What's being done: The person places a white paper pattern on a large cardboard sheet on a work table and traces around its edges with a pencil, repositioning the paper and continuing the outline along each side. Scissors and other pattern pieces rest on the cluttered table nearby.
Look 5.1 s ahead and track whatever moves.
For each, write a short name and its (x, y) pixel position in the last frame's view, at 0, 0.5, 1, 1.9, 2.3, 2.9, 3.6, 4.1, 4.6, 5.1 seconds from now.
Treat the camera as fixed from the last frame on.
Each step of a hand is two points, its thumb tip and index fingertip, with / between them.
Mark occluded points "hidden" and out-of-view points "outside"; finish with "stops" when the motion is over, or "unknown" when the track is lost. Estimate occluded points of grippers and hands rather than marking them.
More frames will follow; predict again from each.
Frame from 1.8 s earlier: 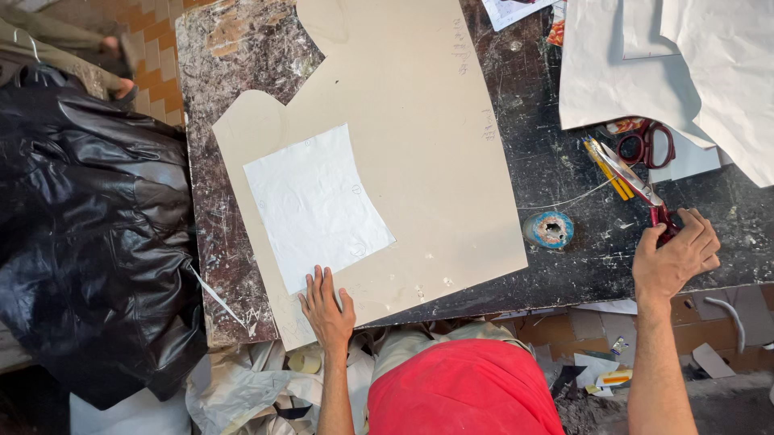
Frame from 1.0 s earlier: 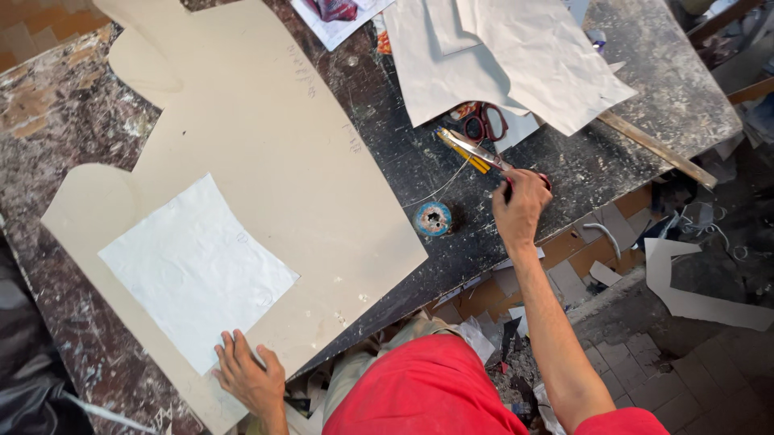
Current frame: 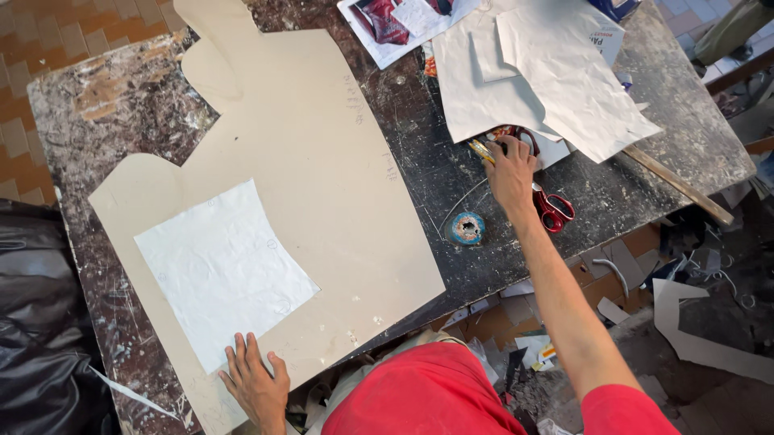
pair of yellow pens taped together: (481, 151) (431, 149) (382, 313) (368, 287) (358, 289) (360, 300) stops
left hand: (270, 352)/(248, 330) (273, 350)/(250, 331) (274, 334)/(261, 311) (321, 314)/(318, 290) (318, 313)/(316, 289) (323, 315)/(321, 291) stops
right hand: (478, 153)/(486, 128) (418, 159)/(426, 142) (367, 295)/(358, 288) (333, 289)/(332, 278) (325, 295)/(321, 282) (329, 302)/(333, 292) stops

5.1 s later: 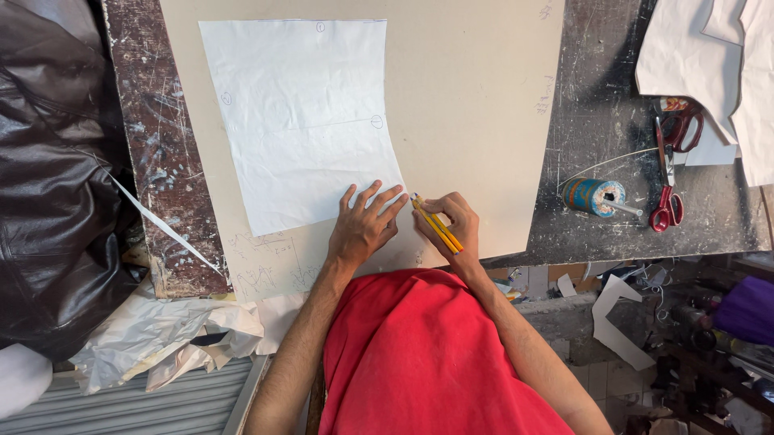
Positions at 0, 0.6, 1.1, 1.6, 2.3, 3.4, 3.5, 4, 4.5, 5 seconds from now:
pair of yellow pens taped together: (437, 224) (438, 223) (437, 224) (435, 222) (434, 222) (456, 215) (453, 217) (437, 222) stops
right hand: (416, 214)/(425, 209) (417, 214)/(426, 207) (417, 215)/(426, 209) (416, 213)/(426, 206) (414, 212)/(425, 206) (433, 201)/(444, 192) (430, 204)/(441, 194) (416, 212)/(426, 203) stops

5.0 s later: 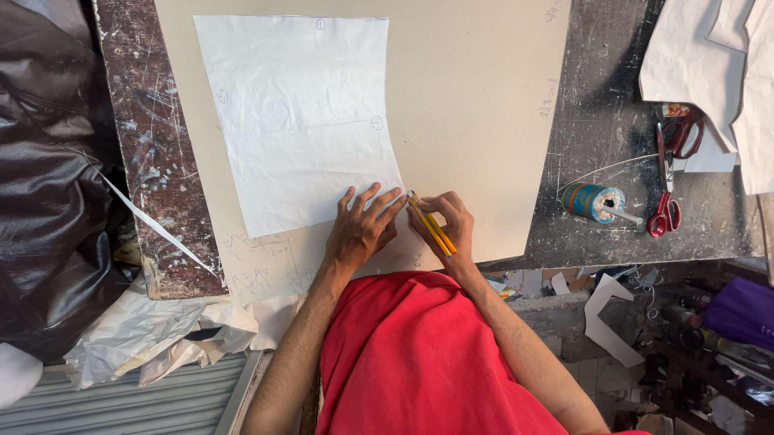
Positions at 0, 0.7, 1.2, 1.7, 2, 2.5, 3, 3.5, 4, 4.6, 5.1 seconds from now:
pair of yellow pens taped together: (432, 224) (431, 222) (430, 222) (430, 222) (430, 221) (429, 218) (427, 214) (424, 209) (423, 205) (425, 201) (489, 219)
left hand: (393, 227)/(404, 199) (393, 226)/(405, 197) (394, 227)/(404, 199) (393, 227)/(404, 196) (391, 226)/(403, 197) (391, 226)/(403, 197) (390, 225)/(402, 199) (393, 227)/(401, 200) (392, 228)/(400, 201) (384, 192)/(391, 171) (384, 185)/(392, 168)
right hand: (411, 213)/(421, 207) (410, 210)/(421, 204) (409, 209)/(419, 202) (409, 209)/(421, 202) (409, 209)/(421, 202) (408, 205)/(420, 200) (407, 202)/(418, 196) (405, 195)/(416, 191) (402, 193)/(413, 188) (407, 184)/(420, 180) (463, 203)/(474, 194)

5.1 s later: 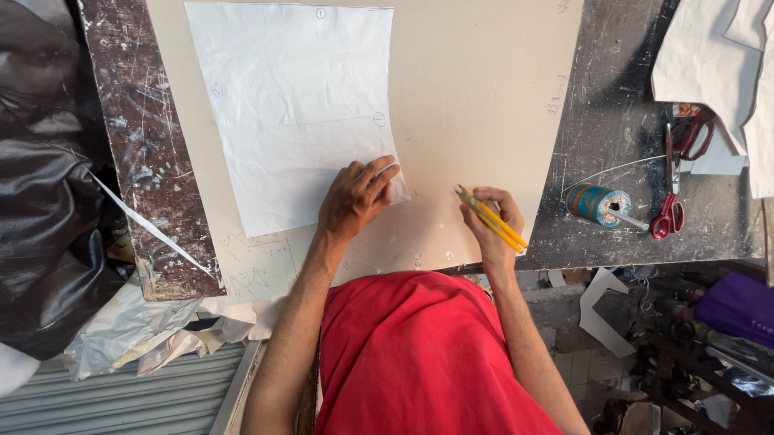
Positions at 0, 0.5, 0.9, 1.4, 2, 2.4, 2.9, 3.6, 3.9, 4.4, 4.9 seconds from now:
pair of yellow pens taped together: (492, 220) (497, 210) (431, 216) (387, 129) (360, 93) (359, 84) (355, 81) (357, 87) (357, 86) (358, 83) (361, 47)
large beige cardboard sheet: (391, 122) (367, 99) (348, 59) (346, 52) stops
white paper pattern piece: (300, 114) (266, 72) (230, 46) (220, 67) stops
left hand: (386, 184)/(394, 167) (347, 149)/(364, 128) (231, 128)/(217, 105) (232, 130)/(212, 103) (265, 145)/(258, 115) stops
right hand: (466, 203)/(478, 195) (469, 199)/(476, 189) (406, 219)/(404, 206) (364, 139)/(362, 119) (338, 117)/(335, 88) (343, 120)/(332, 90) (343, 119)/(338, 90) (341, 122)/(335, 97) (340, 120)/(333, 96) (340, 116)/(334, 93) (346, 89)/(340, 61)

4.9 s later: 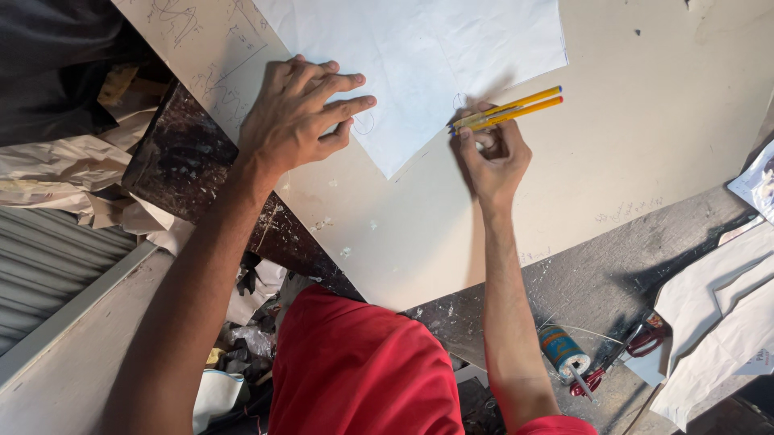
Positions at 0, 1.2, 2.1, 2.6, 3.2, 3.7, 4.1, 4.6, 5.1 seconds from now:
pair of yellow pens taped together: (507, 110) (484, 125) (499, 117) (557, 105) (505, 241) (484, 273) (523, 234) (515, 176) (505, 180)
large beige cardboard sheet: (486, 94) (486, 94) (486, 94) (485, 106) (475, 152) (472, 160) (472, 169) stops
white paper pattern piece: (403, 40) (403, 40) (403, 40) (408, 36) (428, 78) (416, 118) (417, 108) stops
left hand: (352, 117)/(375, 96) (349, 116)/(372, 96) (347, 117)/(371, 97) (346, 116)/(372, 95) (379, 185)/(397, 155) (403, 200)/(411, 178) (444, 146)/(455, 134) (447, 186)/(481, 156) (445, 177)/(481, 152)
right hand: (464, 130)/(479, 104) (446, 142)/(458, 122) (460, 130)/(474, 108) (512, 100)/(536, 77) (491, 224)/(505, 214) (471, 274)/(492, 256) (512, 223)/(510, 216) (486, 197)/(494, 183) (478, 198)/(485, 183)

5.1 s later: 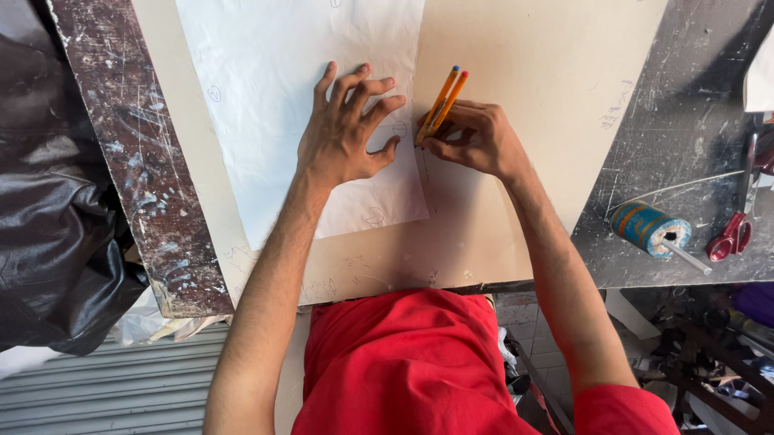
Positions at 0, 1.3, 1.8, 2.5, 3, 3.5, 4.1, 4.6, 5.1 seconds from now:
pair of yellow pens taped together: (441, 108) (437, 103) (442, 94) (448, 71) (436, 91) (438, 81) (437, 78) (437, 74) (442, 60)
right hand: (427, 144)/(425, 124) (424, 143)/(421, 119) (428, 135)/(424, 112) (428, 118)/(429, 100) (425, 129)/(423, 108) (423, 122)/(424, 101) (425, 118)/(424, 97) (424, 113)/(423, 92) (424, 101)/(424, 79)

